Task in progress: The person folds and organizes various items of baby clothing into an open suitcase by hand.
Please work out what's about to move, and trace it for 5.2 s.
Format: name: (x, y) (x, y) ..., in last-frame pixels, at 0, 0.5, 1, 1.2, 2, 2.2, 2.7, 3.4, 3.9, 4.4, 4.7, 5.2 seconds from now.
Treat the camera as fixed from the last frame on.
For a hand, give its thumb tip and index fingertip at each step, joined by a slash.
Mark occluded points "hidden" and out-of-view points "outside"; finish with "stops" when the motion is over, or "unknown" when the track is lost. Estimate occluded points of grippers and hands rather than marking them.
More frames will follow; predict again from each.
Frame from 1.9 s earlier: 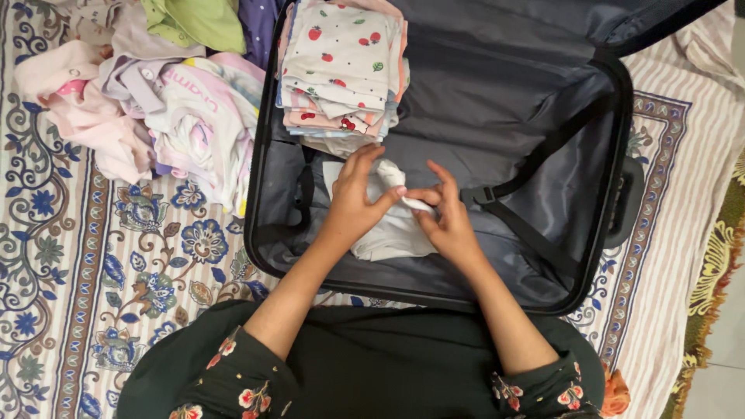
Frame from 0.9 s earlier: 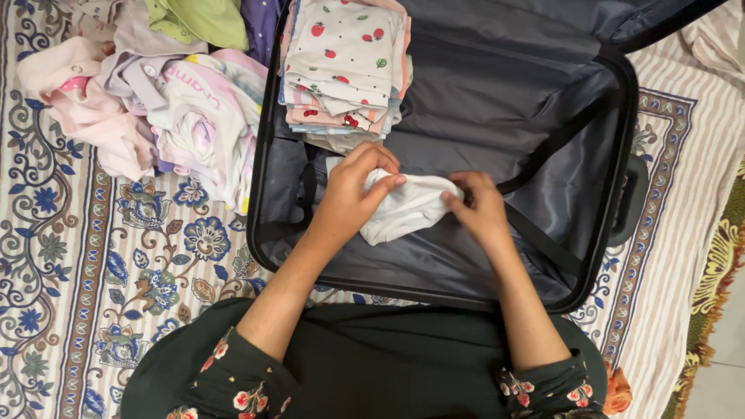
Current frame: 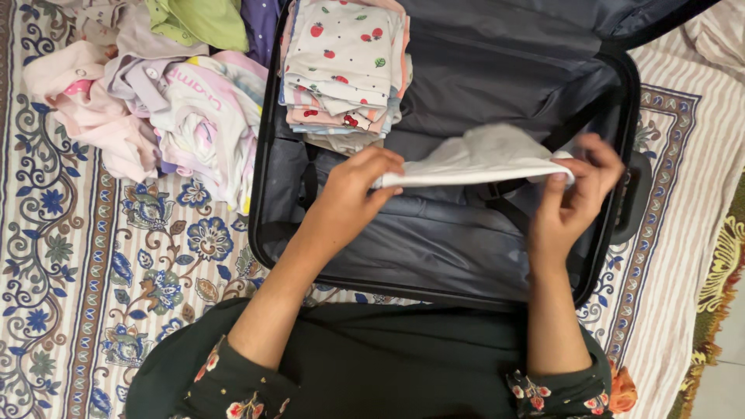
small white baby garment: (483, 161) (445, 207) (428, 196) (426, 192) (433, 176) (441, 171) (443, 173) (448, 183) (439, 193) (440, 163) (432, 114) (421, 112)
left hand: (400, 189)/(400, 168) (393, 175)/(383, 165) (374, 176)/(370, 165) (375, 167)/(375, 157) (383, 168)/(375, 161) (388, 166)/(376, 154) (419, 186)/(406, 155) (404, 175)/(405, 147) (428, 203)/(430, 195) (410, 185)/(404, 176) (415, 190)/(393, 164) (420, 191)/(404, 168)
right hand: (552, 165)/(550, 165) (524, 160)/(527, 156) (507, 164)/(506, 163) (500, 161)/(497, 161) (502, 168)/(507, 165) (524, 159)/(523, 163) (475, 195)/(486, 190) (487, 182)/(455, 160) (456, 193)/(452, 170) (455, 195)/(479, 119) (449, 142)/(470, 81) (439, 132)/(449, 95)

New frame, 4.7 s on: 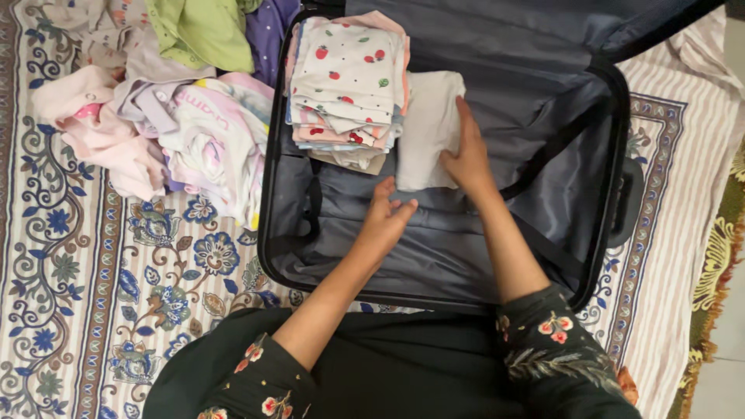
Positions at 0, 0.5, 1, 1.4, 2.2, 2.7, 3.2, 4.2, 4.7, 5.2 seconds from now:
small white baby garment: (428, 129) (414, 126) (422, 113) (424, 109) (422, 107) (419, 108) (428, 143) stops
pastel striped long-sleeve baby shirt: (220, 142) (220, 142) (220, 142) (220, 142) (220, 142) (220, 142) (220, 142) (220, 142) (213, 138) (289, 178)
left hand: (414, 202)/(392, 178) (418, 202)/(402, 180) (420, 203)/(406, 183) (425, 203)/(414, 185) (436, 212)/(428, 195) (442, 212)/(436, 193) (390, 177)/(389, 163) (271, 189)/(230, 179) (271, 180)/(261, 188) (365, 224)/(368, 227)
right hand: (444, 155)/(462, 97) (435, 146)/(442, 111) (399, 139)/(407, 106) (399, 138)/(408, 104) (396, 136)/(407, 106) (401, 137)/(410, 113) (433, 209)/(431, 184) (409, 257)/(412, 229) (407, 258)/(411, 230) (387, 269)/(403, 218)

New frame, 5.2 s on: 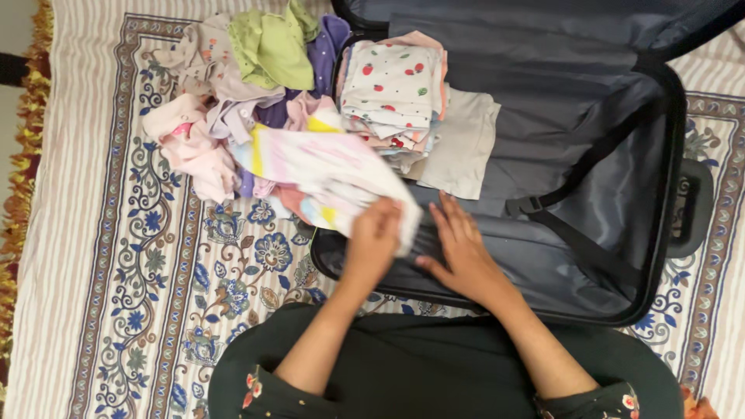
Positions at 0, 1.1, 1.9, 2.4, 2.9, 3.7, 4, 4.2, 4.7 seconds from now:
pastel striped long-sleeve baby shirt: (328, 172) (420, 204) (449, 224) (449, 227) (462, 182) (455, 218) (453, 219) (448, 222) (446, 222)
left hand: (397, 213)/(401, 217) (396, 202)/(389, 190) (373, 192)/(368, 181) (376, 194)/(371, 180) (389, 247)/(402, 228) (397, 229)/(401, 211) (395, 233)/(387, 217) (395, 227)/(387, 205) (408, 224)/(397, 200)
right hand: (422, 260)/(436, 210) (460, 219)/(473, 182) (533, 199)/(527, 197) (534, 212)/(533, 201) (568, 221)/(551, 213) (497, 211)/(507, 207) (495, 214)/(497, 208) (490, 237)/(463, 218) (460, 207)/(462, 185)

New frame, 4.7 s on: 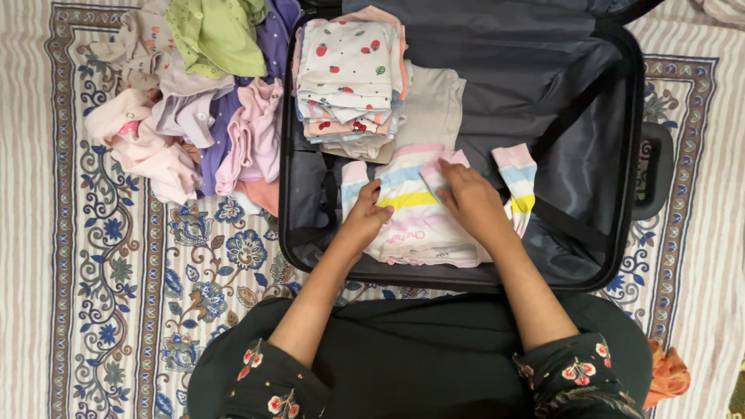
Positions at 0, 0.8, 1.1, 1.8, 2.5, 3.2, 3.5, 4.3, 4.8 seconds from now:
pastel striped long-sleeve baby shirt: (428, 206) (449, 199) (436, 194) (453, 176) (437, 189) (441, 193) (475, 201) (464, 198) (469, 194)
left hand: (390, 209)/(379, 185) (388, 199)/(396, 186) (373, 185)/(365, 174) (344, 184)/(339, 172) (359, 191)/(354, 167) (362, 220)/(359, 206) (354, 188)/(363, 174) (324, 218)/(324, 196) (387, 242)/(390, 231)
right hand: (442, 190)/(443, 167) (533, 167)/(524, 152) (538, 160)/(527, 143) (581, 162)/(603, 147) (528, 173)/(535, 153) (516, 209)/(509, 196) (649, 206)/(627, 174) (585, 242)/(585, 228) (415, 215)/(410, 189)

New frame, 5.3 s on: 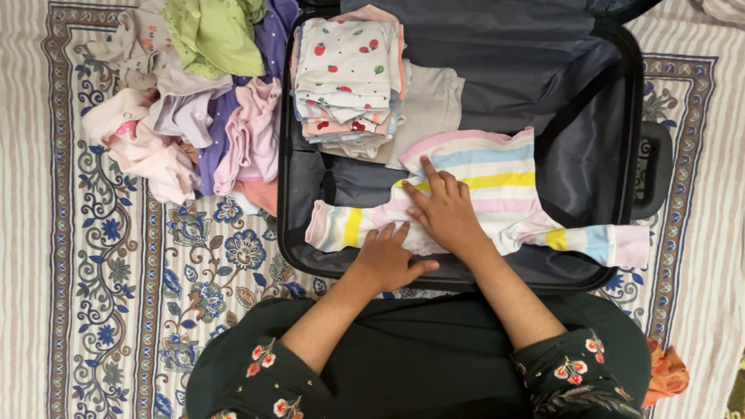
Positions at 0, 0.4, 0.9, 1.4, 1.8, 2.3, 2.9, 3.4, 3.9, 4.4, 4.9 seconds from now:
pastel striped long-sleeve baby shirt: (474, 193) (474, 193) (466, 196) (454, 190) (457, 192) (455, 189) (452, 197) (453, 192) (450, 193) (444, 192) (441, 185)
left hand: (434, 268)/(408, 261) (434, 265)/(418, 252) (425, 256)/(432, 252) (406, 245)/(409, 242) (398, 246)/(401, 245) (391, 235)/(394, 232) (346, 217)/(349, 208) (351, 209)/(350, 204) (343, 228)/(331, 218) (330, 187)/(319, 176) (401, 211)/(398, 191)
right hand: (409, 212)/(405, 184) (411, 204)/(419, 179) (461, 158)/(459, 157) (464, 161)/(464, 132) (498, 246)/(490, 233) (484, 238)/(486, 231) (574, 246)/(574, 207) (621, 211)/(615, 201) (615, 220)/(640, 193) (615, 207)/(608, 195) (474, 205)/(486, 174)

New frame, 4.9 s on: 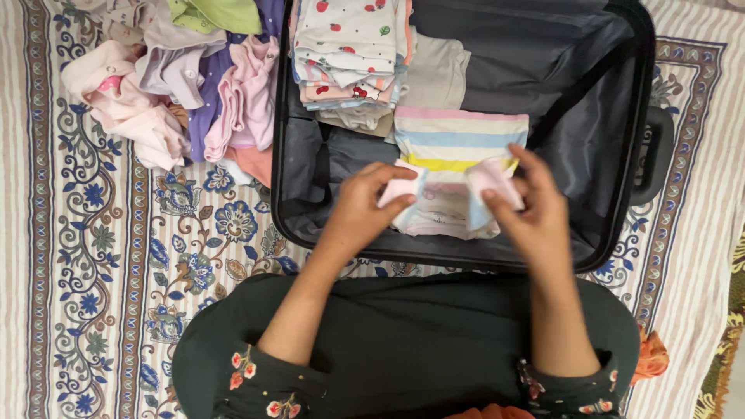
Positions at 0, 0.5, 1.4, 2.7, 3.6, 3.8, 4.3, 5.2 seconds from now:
pastel striped long-sleeve baby shirt: (458, 171) (458, 165) (459, 164) (452, 167) (445, 199) (439, 186) (423, 171) (461, 156)
left hand: (412, 196)/(411, 175) (438, 212)/(430, 177) (448, 228)/(430, 157) (434, 215)/(428, 195) (401, 202)/(408, 190) (384, 196)/(388, 160) (333, 146)/(331, 129) (373, 189)/(368, 155)
right hand: (491, 195)/(506, 162) (446, 197)/(449, 183) (447, 215)/(434, 191) (486, 204)/(494, 190) (608, 178)/(602, 170) (611, 166)/(599, 161) (599, 181)/(595, 152) (537, 190)/(552, 183)

